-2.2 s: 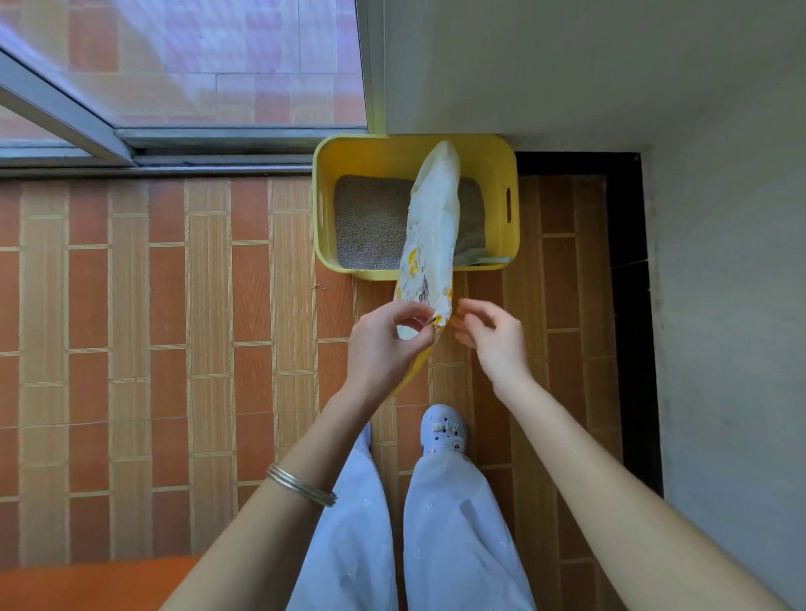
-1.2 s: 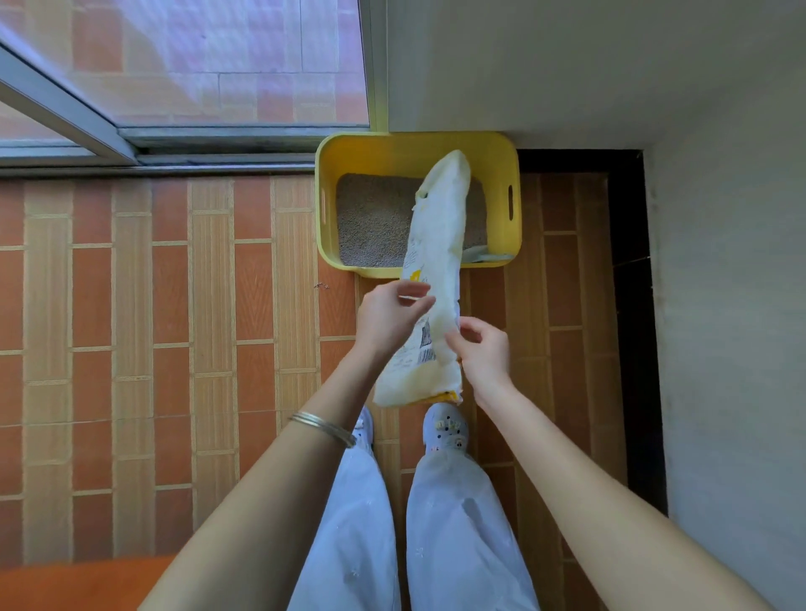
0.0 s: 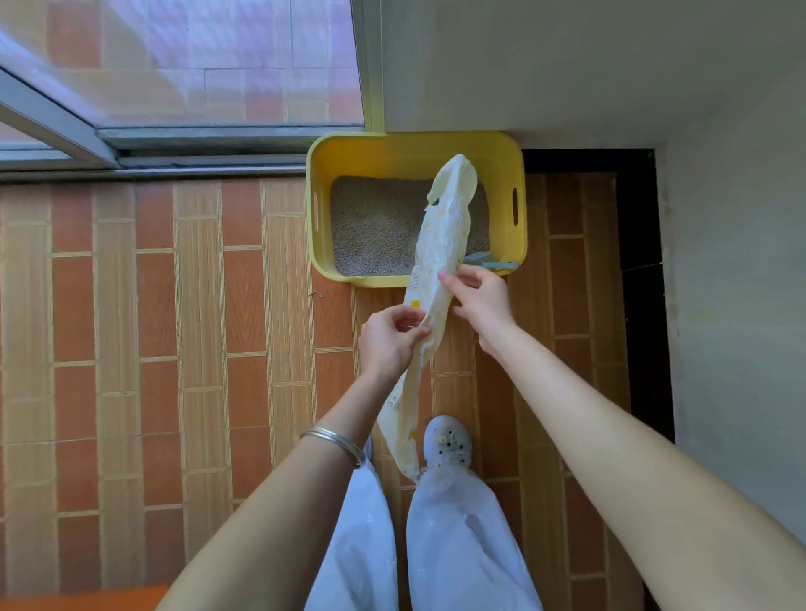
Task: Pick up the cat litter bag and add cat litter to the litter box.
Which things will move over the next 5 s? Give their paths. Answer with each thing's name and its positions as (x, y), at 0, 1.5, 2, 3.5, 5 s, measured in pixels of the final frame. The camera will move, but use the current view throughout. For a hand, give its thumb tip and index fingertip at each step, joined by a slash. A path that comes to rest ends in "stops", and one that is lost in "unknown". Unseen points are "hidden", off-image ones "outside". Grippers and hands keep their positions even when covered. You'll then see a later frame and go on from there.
white and yellow cat litter bag: (429, 296) (437, 260) (425, 268) (425, 341) (658, 510)
left hand: (430, 331)/(428, 321) (437, 275)/(430, 274) (429, 285)/(425, 283) (423, 301)/(420, 288) (630, 477)/(646, 472)
right hand: (437, 273)/(454, 268) (443, 225)/(446, 237) (449, 227)/(449, 233) (463, 315)/(463, 290) (718, 515)/(694, 512)

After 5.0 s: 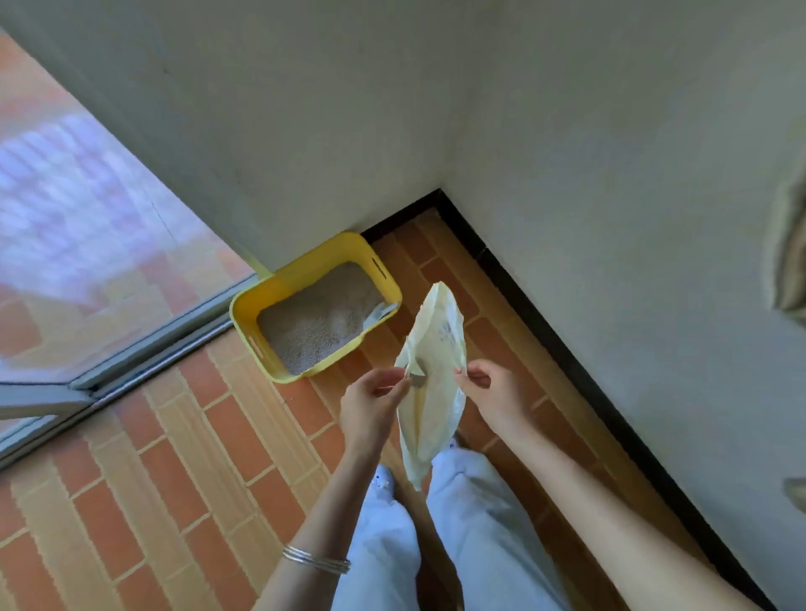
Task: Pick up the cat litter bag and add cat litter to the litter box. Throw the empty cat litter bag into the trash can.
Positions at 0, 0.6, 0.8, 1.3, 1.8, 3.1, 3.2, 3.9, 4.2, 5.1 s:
white and yellow cat litter bag: (431, 384) (556, 483) (578, 570) outside outside outside outside outside outside outside
left hand: (411, 379)/(409, 374) (668, 607)/(674, 607) outside outside outside outside outside outside outside outside
right hand: (454, 373)/(453, 377) (663, 553)/(653, 564) outside outside outside unknown

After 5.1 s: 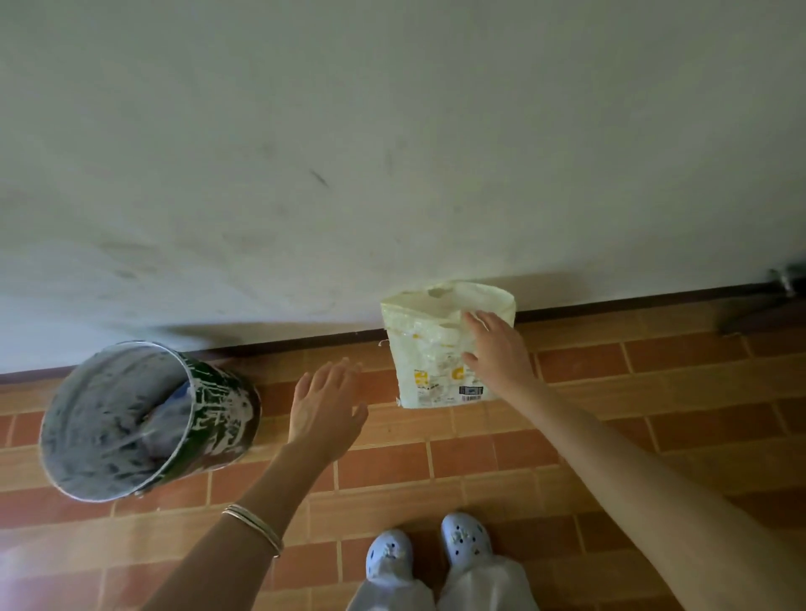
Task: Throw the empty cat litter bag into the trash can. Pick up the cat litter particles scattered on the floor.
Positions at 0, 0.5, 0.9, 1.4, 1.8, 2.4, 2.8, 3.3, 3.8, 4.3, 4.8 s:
white and yellow cat litter bag: (441, 346) (438, 376) (438, 376) (438, 376) (438, 376) hidden hidden hidden hidden hidden hidden
left hand: (368, 393)/(358, 354) (267, 497)/(219, 374) unknown
right hand: (463, 350)/(467, 308) (434, 420)/(398, 289) outside unknown

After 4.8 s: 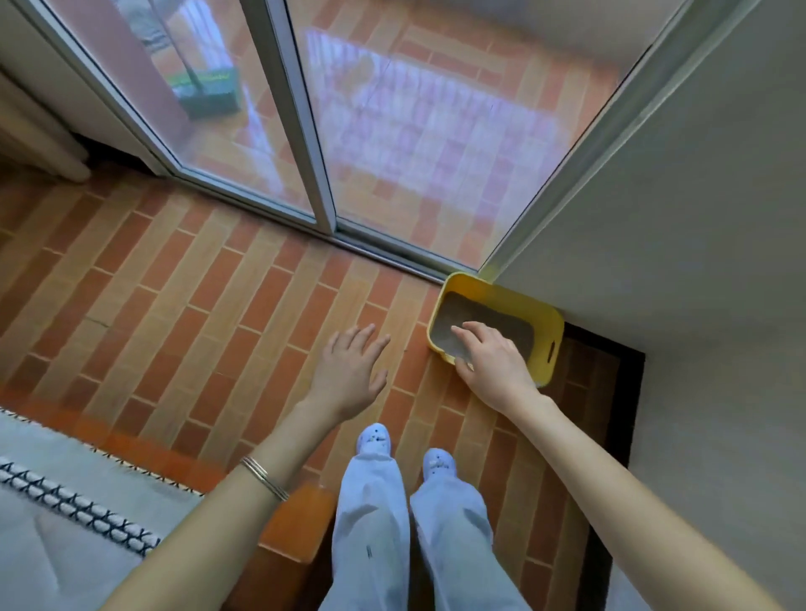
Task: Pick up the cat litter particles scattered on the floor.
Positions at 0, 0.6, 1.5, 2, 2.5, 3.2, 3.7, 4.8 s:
small bunch of gray litter particles: hidden (406, 351) (406, 351) (406, 352) (388, 360) (382, 363) stops
left hand: (385, 365)/(386, 328) (388, 354)/(388, 339) (373, 348)/(379, 341) (372, 347)/(382, 342) (387, 352)/(397, 347) (380, 353)/(390, 348) stops
right hand: (458, 354)/(455, 323) (411, 365)/(412, 354) (409, 357)/(410, 351) (409, 355)/(411, 354) (390, 360)/(390, 358) (404, 354)/(407, 346) (400, 352)/(402, 349) (408, 357)/(407, 352)

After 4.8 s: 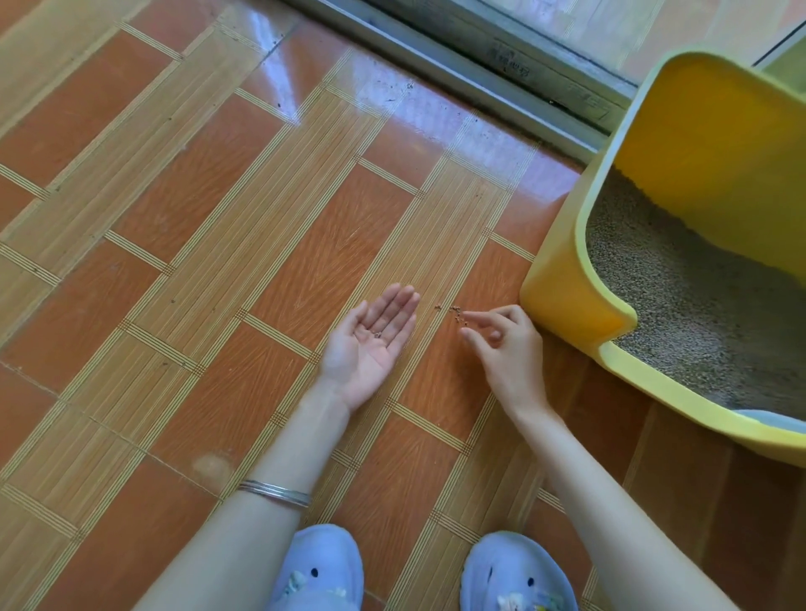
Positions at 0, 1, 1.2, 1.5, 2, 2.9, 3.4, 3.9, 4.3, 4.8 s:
small bunch of gray litter particles: (377, 335) (383, 334) (384, 334) (384, 334) (391, 344) (379, 338) (379, 339) (380, 340) (385, 342) (378, 340)
left hand: (375, 303)/(408, 291) (384, 302)/(417, 293) (383, 301)/(418, 293) (383, 301)/(415, 294) (390, 311)/(421, 303) (381, 307)/(411, 296) (382, 306)/(412, 296) (383, 307)/(415, 299) (386, 311)/(418, 302) (380, 310)/(411, 300)
right hand: (463, 326)/(462, 312) (456, 319)/(465, 300) (446, 311)/(455, 300) (452, 306)/(458, 307) (440, 319)/(441, 321) (457, 306)/(457, 305) (449, 307)/(454, 300) (451, 304)/(458, 306) (445, 305)/(444, 297) (454, 309)/(457, 306)

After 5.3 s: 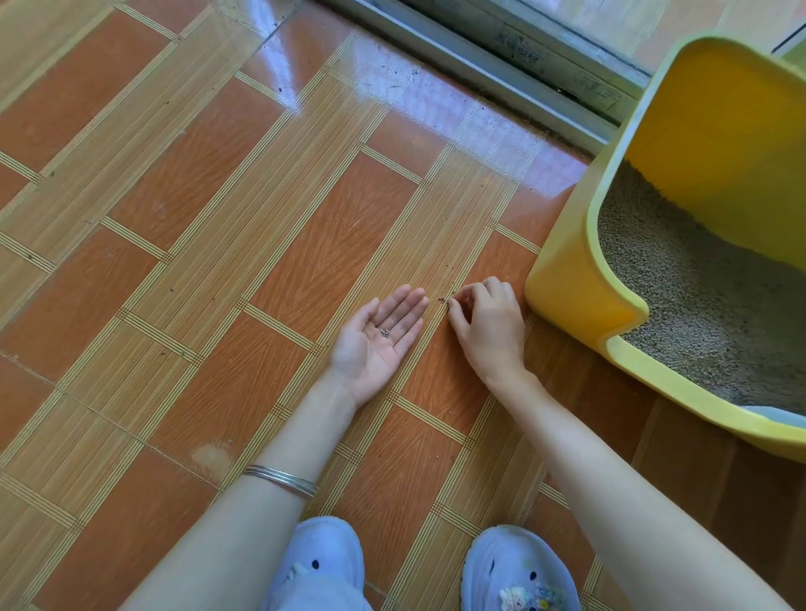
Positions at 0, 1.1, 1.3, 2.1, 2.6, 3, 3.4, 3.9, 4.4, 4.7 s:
right hand: (452, 298)/(460, 299) (445, 287)/(449, 290) (409, 302)/(408, 303) (439, 297)/(442, 294) (442, 295)/(450, 294) (444, 291)/(453, 292) (465, 284)/(459, 270) (450, 296)/(440, 271) (461, 320)/(460, 294) (440, 314)/(448, 289)

